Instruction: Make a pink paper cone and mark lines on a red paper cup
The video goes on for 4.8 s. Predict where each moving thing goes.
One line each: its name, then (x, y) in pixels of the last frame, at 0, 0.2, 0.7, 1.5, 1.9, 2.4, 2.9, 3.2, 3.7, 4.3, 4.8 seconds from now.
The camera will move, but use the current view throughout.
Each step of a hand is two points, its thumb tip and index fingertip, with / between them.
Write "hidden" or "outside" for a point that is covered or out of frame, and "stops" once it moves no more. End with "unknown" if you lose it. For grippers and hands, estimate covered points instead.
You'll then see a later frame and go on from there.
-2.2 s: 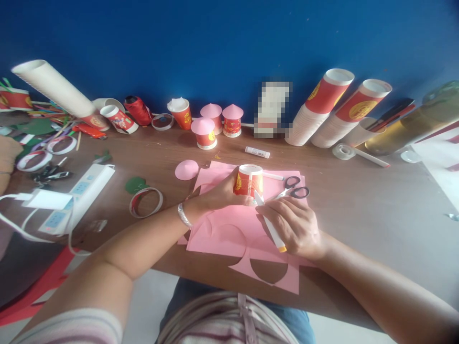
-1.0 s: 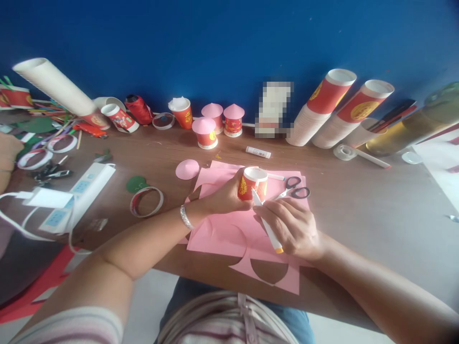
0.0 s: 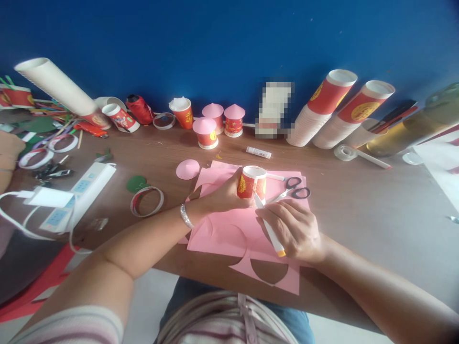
right hand: (269, 219)/(257, 215) (269, 218)/(257, 215) (266, 220)/(256, 218) (262, 215)/(254, 211) (263, 217)/(255, 213) (265, 218)/(257, 215) (264, 221)/(255, 219) (258, 219)/(252, 219) (258, 215)/(252, 213) (258, 216)/(252, 214) (260, 219)/(253, 217)

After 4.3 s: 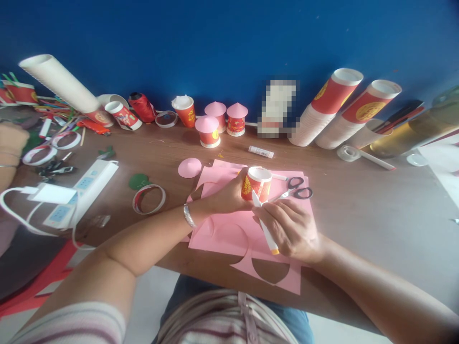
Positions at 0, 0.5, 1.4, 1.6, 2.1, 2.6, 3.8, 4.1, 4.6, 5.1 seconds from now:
red paper cup with gold emblem: (257, 184) (256, 184) (256, 183) (256, 183) (250, 177) (248, 173) (252, 177) stops
white craft knife with yellow end: (265, 225) (265, 227) (266, 228) (267, 230) (270, 223) (276, 211) (275, 216) (271, 215) (265, 210) (270, 211)
left hand: (265, 208)/(258, 182) (259, 205)/(259, 182) (258, 204)/(256, 182) (260, 204)/(256, 182) (264, 199)/(256, 181) (258, 188)/(257, 173) (264, 195)/(254, 176) (263, 197)/(255, 173) (267, 199)/(257, 173) (264, 197)/(255, 173)
right hand: (260, 215)/(254, 213) (262, 218)/(255, 216) (262, 218)/(255, 217) (262, 221)/(256, 219) (267, 221)/(256, 217) (274, 210)/(262, 206) (269, 210)/(261, 205) (269, 211)/(258, 202) (270, 209)/(254, 199) (273, 210)/(258, 200)

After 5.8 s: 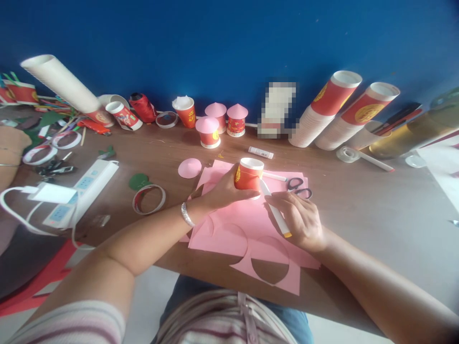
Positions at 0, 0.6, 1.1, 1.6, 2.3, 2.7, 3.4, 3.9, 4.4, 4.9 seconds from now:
white craft knife with yellow end: (276, 210) (276, 210) (273, 216) (269, 224) (265, 216) (264, 216) (263, 219) (269, 216) (271, 212) (277, 212)
right hand: (276, 207)/(264, 196) (275, 207)/(264, 200) (274, 210)/(264, 207) (269, 218)/(257, 215) (267, 212)/(254, 206) (266, 214)/(253, 207) (266, 216)/(255, 210) (273, 214)/(259, 205) (275, 213)/(263, 203) (275, 209)/(265, 199)

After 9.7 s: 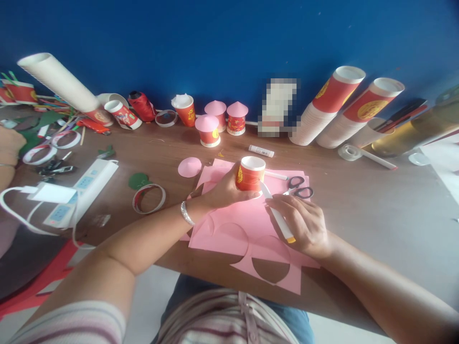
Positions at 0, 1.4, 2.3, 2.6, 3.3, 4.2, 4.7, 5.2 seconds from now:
white craft knife with yellow end: (278, 215) (267, 219) (277, 214) (279, 213) (271, 218) (275, 217) (275, 215) (269, 218)
right hand: (275, 210)/(265, 201) (272, 218)/(255, 208) (275, 208)/(268, 201) (277, 207)/(268, 200) (274, 217)/(258, 204) (275, 214)/(262, 204) (274, 213)/(263, 201) (273, 217)/(256, 204)

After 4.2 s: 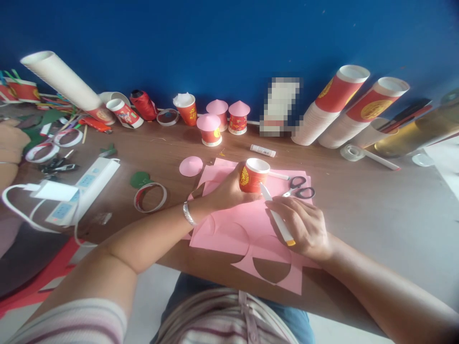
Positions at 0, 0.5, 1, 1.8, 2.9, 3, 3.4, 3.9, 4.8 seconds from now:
white craft knife with yellow end: (278, 217) (277, 215) (271, 217) (277, 216) (276, 216) (275, 216) (273, 216) (271, 226) (284, 211)
left hand: (266, 197)/(256, 172) (266, 197)/(256, 173) (265, 200)/(258, 173) (265, 198)/(257, 173) (265, 199)/(258, 173) (266, 200)/(259, 172) (265, 200)/(258, 174) (268, 199)/(255, 177) (266, 192)/(257, 183)
right hand: (277, 214)/(264, 204) (276, 213)/(266, 201) (275, 216)/(258, 204) (276, 213)/(265, 202) (275, 213)/(263, 203) (275, 213)/(264, 202) (276, 214)/(260, 202) (272, 222)/(259, 217) (280, 207)/(270, 196)

